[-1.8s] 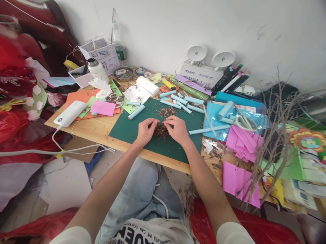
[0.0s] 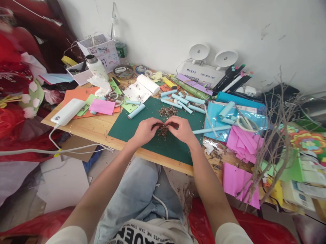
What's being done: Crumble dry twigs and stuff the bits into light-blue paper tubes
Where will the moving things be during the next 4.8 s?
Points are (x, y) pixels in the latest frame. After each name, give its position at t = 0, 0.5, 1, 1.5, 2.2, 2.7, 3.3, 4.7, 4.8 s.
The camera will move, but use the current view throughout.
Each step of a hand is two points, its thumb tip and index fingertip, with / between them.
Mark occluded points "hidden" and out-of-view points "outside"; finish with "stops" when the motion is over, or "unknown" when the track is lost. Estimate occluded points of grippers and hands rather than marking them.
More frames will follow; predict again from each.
right hand: (169, 126)/(164, 126) (166, 128)/(165, 129) (167, 123)/(165, 120) (165, 129)/(163, 123) (164, 126)/(161, 119) (165, 124)/(167, 119) (168, 122)/(167, 121) (170, 124)/(165, 120) (168, 125)/(164, 122)

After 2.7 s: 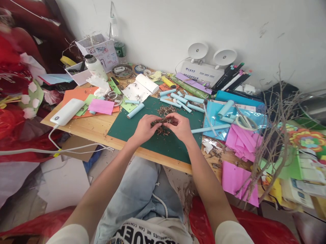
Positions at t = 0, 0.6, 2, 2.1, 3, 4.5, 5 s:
left hand: (160, 123)/(162, 120) (159, 120)/(161, 118) (154, 123)/(160, 121) (155, 123)/(158, 122) (163, 124)/(165, 120) (158, 124)/(162, 125) (159, 125)/(161, 120)

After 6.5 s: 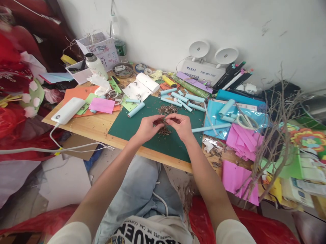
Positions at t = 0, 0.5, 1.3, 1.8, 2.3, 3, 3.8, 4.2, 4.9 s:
left hand: (163, 125)/(165, 119) (158, 122)/(162, 121) (162, 122)/(163, 121) (159, 123)/(163, 122) (160, 122)/(162, 119) (160, 121)/(161, 122) (155, 124)/(161, 120) (150, 118)/(155, 115) (152, 116)/(157, 114)
right hand: (166, 121)/(166, 120) (167, 119)/(166, 118) (164, 120)/(162, 119) (164, 122)/(164, 119) (163, 123)/(161, 120) (164, 120)/(165, 120) (160, 131)/(158, 125) (174, 116)/(171, 119) (168, 124)/(160, 120)

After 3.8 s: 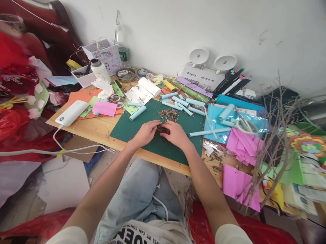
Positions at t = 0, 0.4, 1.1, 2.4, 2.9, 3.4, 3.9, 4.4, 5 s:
left hand: (156, 127)/(163, 123) (152, 121)/(156, 118) (154, 119)/(158, 117) (166, 114)/(172, 107) (161, 109)/(163, 104) (175, 113)/(177, 108) (169, 113)/(169, 111) (157, 125)/(157, 124) (160, 127)/(158, 126)
right hand: (161, 134)/(160, 128) (175, 119)/(172, 122) (169, 127)/(161, 123) (176, 114)/(171, 111) (181, 113)/(177, 109) (177, 114)/(176, 108) (172, 113)/(169, 111) (160, 125)/(158, 125) (161, 126)/(162, 127)

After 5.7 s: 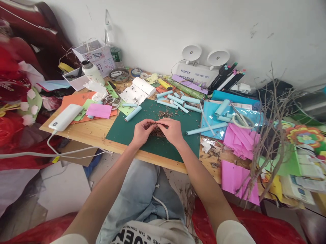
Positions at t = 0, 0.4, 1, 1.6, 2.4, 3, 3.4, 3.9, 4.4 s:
right hand: (159, 124)/(154, 124) (159, 125)/(156, 124) (159, 124)/(154, 122) (158, 125)/(157, 125) (159, 124)/(155, 124) (156, 124)/(156, 124) (160, 124)/(156, 123) (159, 127)/(154, 127) (163, 122)/(160, 120)

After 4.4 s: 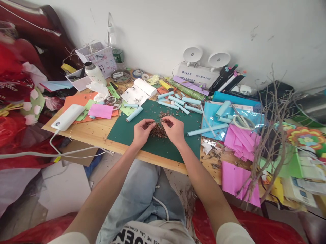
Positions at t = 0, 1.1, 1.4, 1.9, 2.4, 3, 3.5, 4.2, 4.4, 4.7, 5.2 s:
right hand: (164, 122)/(161, 120) (163, 121)/(162, 121) (162, 124)/(158, 120) (161, 125)/(156, 124) (159, 124)/(159, 123) (163, 126)/(157, 124) (160, 124)/(155, 124) (162, 125)/(156, 125) (160, 126)/(154, 126) (163, 121)/(161, 121) (162, 125)/(157, 123)

